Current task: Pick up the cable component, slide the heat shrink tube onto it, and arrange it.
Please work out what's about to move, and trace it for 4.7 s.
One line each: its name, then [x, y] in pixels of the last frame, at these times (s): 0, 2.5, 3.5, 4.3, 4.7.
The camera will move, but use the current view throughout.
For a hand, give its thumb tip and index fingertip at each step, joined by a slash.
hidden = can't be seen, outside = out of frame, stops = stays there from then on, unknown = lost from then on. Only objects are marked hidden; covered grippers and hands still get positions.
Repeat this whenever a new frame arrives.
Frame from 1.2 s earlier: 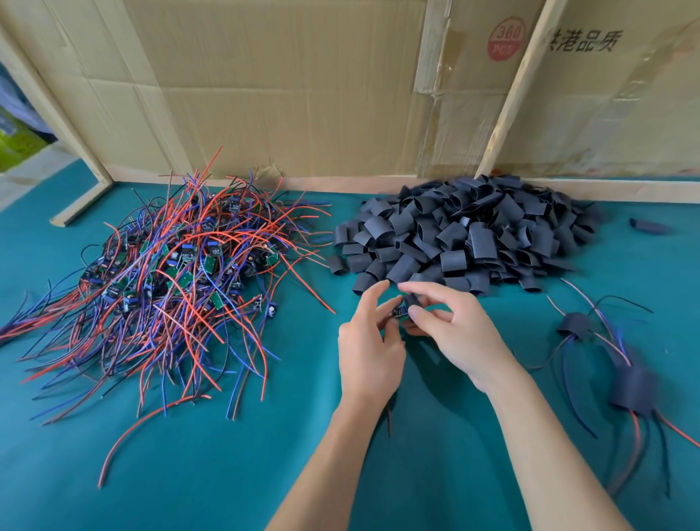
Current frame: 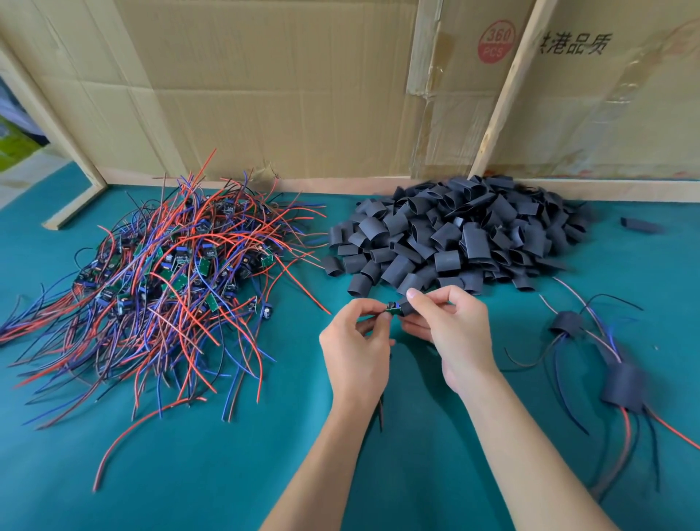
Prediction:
small circuit board with dark wires: [394, 309] [580, 366] stops
black heat shrink tube: [408, 307] [587, 367] stops
circuit board with red and blue wires: hidden [343, 264] [372, 323] [376, 318] [374, 318]
black heat shrink tube: hidden hidden [410, 291] [395, 313] [391, 311]
left hand: [381, 316]/[387, 314] [396, 317]/[393, 324] [371, 314]/[382, 315] stops
right hand: [412, 295]/[419, 306] [341, 275]/[329, 258] [400, 305]/[411, 278] [386, 332]/[390, 304] [383, 320]/[389, 313]

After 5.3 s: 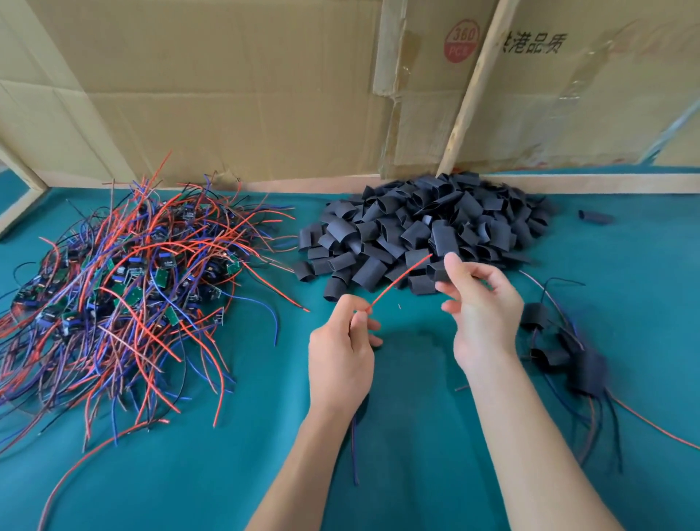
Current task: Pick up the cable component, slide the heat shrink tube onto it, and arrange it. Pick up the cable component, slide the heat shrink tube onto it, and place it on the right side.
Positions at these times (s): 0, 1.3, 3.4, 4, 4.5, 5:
circuit board with red and blue wires: [359, 323] [377, 318] [568, 340] stops
black heat shrink tube: [451, 266] [390, 307] [570, 339] stops
circuit board with red, black, blue and white wires: hidden hidden [247, 259] [331, 321] [347, 322] [350, 319]
black heat shrink tube: hidden hidden hidden [418, 287] [424, 285] [368, 309]
left hand: [355, 315]/[372, 316] [375, 328]/[380, 324] [342, 317]/[352, 320] [331, 310]/[343, 327] [355, 316]/[365, 318] [354, 310]/[367, 313]
right hand: [450, 256]/[461, 272] [389, 291]/[407, 278] [294, 266]/[284, 269] [387, 373]/[370, 373] [416, 293]/[426, 273] [363, 324]/[359, 298]

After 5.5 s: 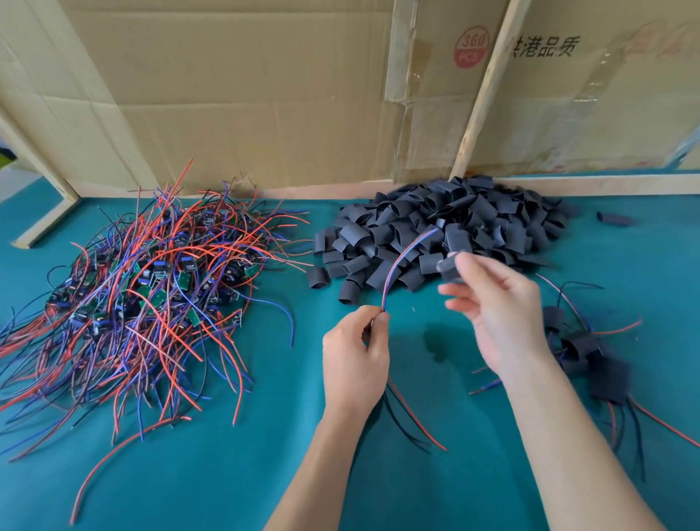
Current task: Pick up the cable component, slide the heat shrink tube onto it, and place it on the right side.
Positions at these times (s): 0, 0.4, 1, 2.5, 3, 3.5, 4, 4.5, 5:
circuit board with red, black, blue and white wires: [372, 327] [380, 332] [379, 329] [384, 313] [397, 318] [418, 300] [468, 312] [523, 325] [523, 325]
black heat shrink tube: [450, 267] [472, 254] [421, 287] [396, 309] [403, 311] [420, 297] [469, 310] [524, 325] [524, 325]
circuit board with red and grey wires: hidden hidden hidden hidden hidden hidden hidden [245, 264] [310, 303]
left hand: [379, 317]/[386, 329] [388, 320]/[396, 321] [390, 321]/[398, 320] [384, 325]/[386, 314] [394, 328]/[393, 326] [403, 309]/[396, 327] [390, 327]/[396, 332] [390, 334]/[380, 350] [329, 304]/[356, 311]
right hand: [459, 259]/[453, 259] [486, 247]/[485, 244] [424, 278]/[426, 283] [399, 298]/[395, 306] [395, 302]/[389, 305] [413, 288]/[406, 287] [418, 257]/[412, 258] [310, 269]/[312, 275] [415, 338]/[399, 342]

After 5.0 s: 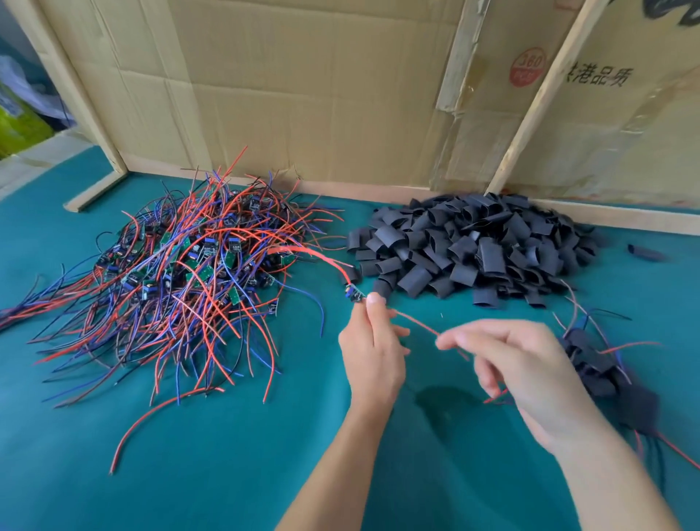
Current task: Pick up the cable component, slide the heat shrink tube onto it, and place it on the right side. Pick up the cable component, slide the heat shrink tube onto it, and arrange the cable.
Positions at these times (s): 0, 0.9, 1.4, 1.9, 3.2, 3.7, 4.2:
circuit board with red and grey wires: [354, 293] [398, 328] [405, 325] [403, 326] [424, 322] [423, 322] [435, 318]
black heat shrink tube: hidden [464, 278] [429, 313] [471, 281] [453, 295] [432, 313] [439, 314]
left hand: [372, 297]/[394, 308] [407, 320]/[414, 327] [416, 313]/[419, 328] [414, 317]/[420, 328] [430, 338]/[438, 317] [423, 332]/[426, 321] [427, 327]/[433, 307]
right hand: [460, 339]/[441, 342] [465, 281]/[466, 275] [430, 316]/[435, 305] [464, 295]/[485, 271] [456, 297]/[470, 286] [435, 303]/[445, 298] [442, 308]/[446, 302]

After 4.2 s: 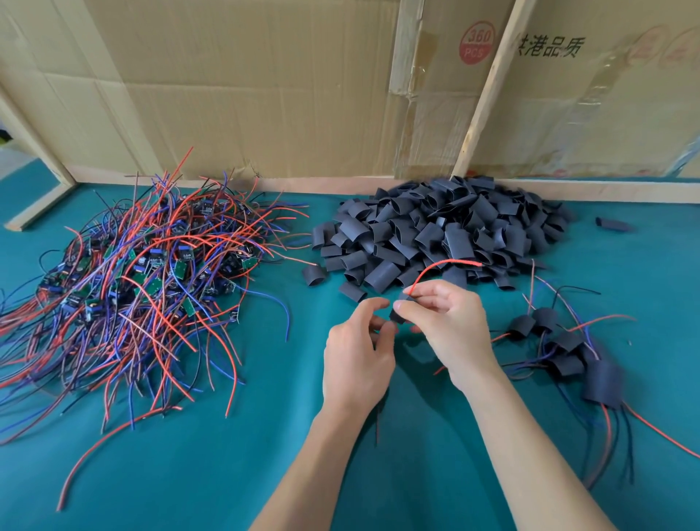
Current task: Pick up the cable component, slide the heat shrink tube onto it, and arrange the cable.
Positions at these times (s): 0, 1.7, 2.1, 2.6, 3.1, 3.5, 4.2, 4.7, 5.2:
circuit board with red and grey wires: [397, 314] [556, 329] stops
black heat shrink tube: [400, 310] [557, 328] stops
circuit board with red and blue wires: hidden [255, 275] [343, 334] [339, 326] [337, 321] [341, 319] [366, 323] [369, 327] [396, 321]
black heat shrink tube: [383, 276] [383, 276] [383, 276] [378, 279] [365, 311] [364, 321] [442, 266] [391, 307] [439, 280]
left hand: [387, 325]/[391, 304] [354, 326]/[365, 322] [344, 310]/[354, 313] [336, 322]/[342, 297] [334, 317]/[348, 307] [338, 323]/[355, 314] [363, 331]/[378, 320] [371, 328]/[368, 319] [392, 324]/[391, 315]
right hand: [397, 305]/[402, 298] [298, 273]/[308, 285] [370, 397]/[388, 406] [368, 294]/[383, 267] [354, 338]/[362, 294] [362, 337]/[368, 319] [449, 267]/[466, 256] [395, 302]/[407, 290] [442, 278]/[453, 265]

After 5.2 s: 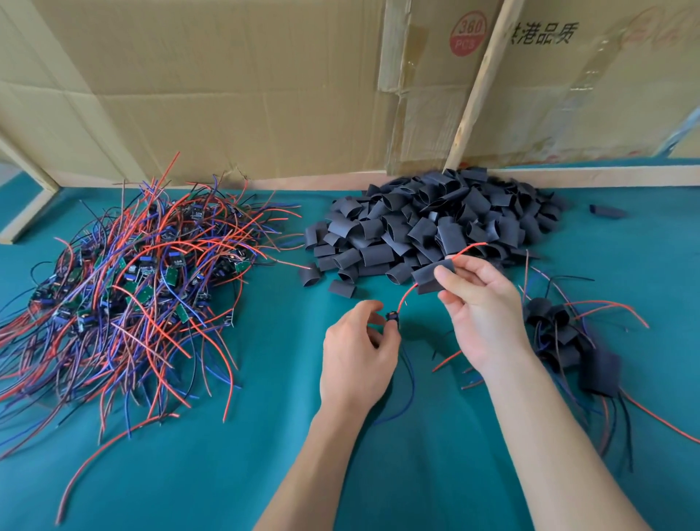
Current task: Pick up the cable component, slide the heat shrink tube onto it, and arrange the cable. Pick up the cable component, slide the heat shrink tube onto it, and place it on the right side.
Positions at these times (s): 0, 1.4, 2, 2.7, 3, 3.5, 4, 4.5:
circuit board with red and blue wires: [392, 319] [395, 323] [398, 316] [441, 310] [524, 325] [523, 336] stops
black heat shrink tube: [433, 276] [406, 315] [406, 311] [440, 306] [523, 322] [523, 334] stops
small circuit board with thin grey and pink wires: hidden hidden hidden hidden hidden [234, 268] [239, 261] [309, 324]
left hand: [388, 322]/[387, 313] [389, 329]/[399, 316] [386, 326]/[389, 308] [399, 315]/[389, 350] [384, 325]/[385, 339] [372, 328]/[361, 344] [329, 310]/[336, 300] [323, 313]/[322, 297]
right hand: [437, 274]/[448, 260] [400, 291]/[405, 306] [406, 285]/[407, 306] [430, 285]/[421, 289] [524, 279]/[509, 300] [283, 286]/[288, 279] [317, 263]/[314, 274] [391, 395]/[391, 406]

